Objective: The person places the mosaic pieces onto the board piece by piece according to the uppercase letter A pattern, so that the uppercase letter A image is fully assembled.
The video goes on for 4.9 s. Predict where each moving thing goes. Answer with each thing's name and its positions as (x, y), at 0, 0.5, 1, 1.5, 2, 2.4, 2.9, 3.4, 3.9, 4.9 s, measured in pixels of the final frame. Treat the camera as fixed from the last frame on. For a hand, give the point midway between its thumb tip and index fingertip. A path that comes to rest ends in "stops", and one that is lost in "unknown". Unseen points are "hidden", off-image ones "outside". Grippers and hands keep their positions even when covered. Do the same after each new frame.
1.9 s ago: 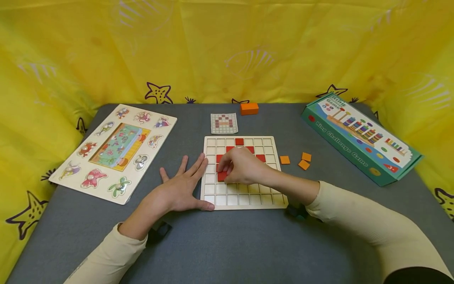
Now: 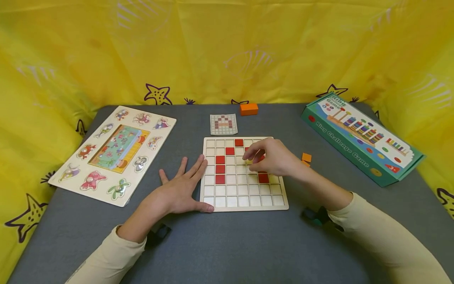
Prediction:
orange square mosaic tile: (284, 160) (284, 160) (284, 160) (284, 160) (285, 160) (285, 160) (284, 161) (285, 159) (281, 158) (251, 164)
right hand: (245, 166) (263, 160) (275, 158) (279, 158) (282, 160) (282, 161) (282, 162) (283, 160) (278, 159) (249, 166)

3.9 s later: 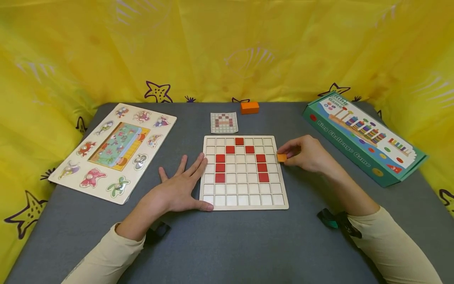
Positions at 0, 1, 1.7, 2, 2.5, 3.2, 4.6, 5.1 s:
orange square mosaic tile: (282, 158) (252, 163) (235, 167) (233, 167) stops
right hand: (279, 158) (249, 165) (233, 170) (231, 170) (228, 171) (227, 172) (264, 157) (282, 155)

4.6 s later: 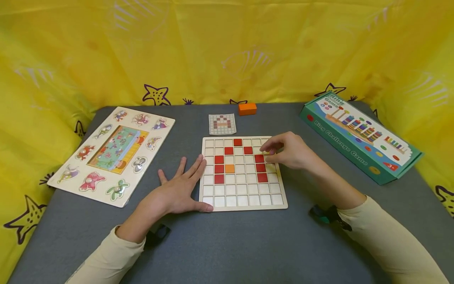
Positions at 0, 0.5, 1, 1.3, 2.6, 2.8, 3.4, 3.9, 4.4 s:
orange square mosaic tile: hidden hidden hidden hidden (306, 155) (305, 155) (299, 154) (280, 154) (260, 158)
right hand: (262, 157) (280, 155) (291, 154) (296, 153) (304, 156) (305, 156) (297, 154) (278, 156) (258, 159)

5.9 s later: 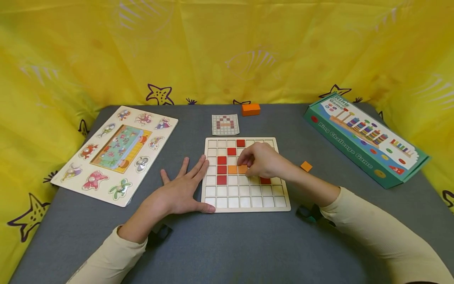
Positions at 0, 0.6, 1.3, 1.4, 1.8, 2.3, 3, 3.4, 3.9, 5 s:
right hand: (241, 173) (242, 170) (256, 163) (259, 163) (273, 161) (287, 161) (297, 162) (303, 165) (305, 168) (297, 164)

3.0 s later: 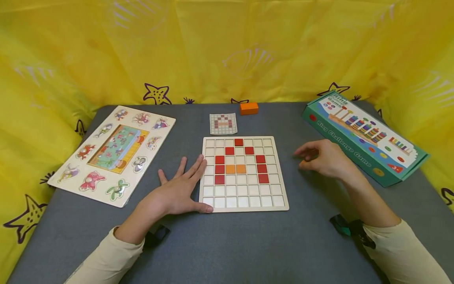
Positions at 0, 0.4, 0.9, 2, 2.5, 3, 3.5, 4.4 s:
orange square mosaic tile: (303, 163) (304, 165) (303, 166) (297, 163) (284, 161) (274, 163) (264, 165) hidden
right hand: (295, 161) (301, 164) (303, 167) (295, 163) (282, 162) (271, 163) (261, 167) unknown

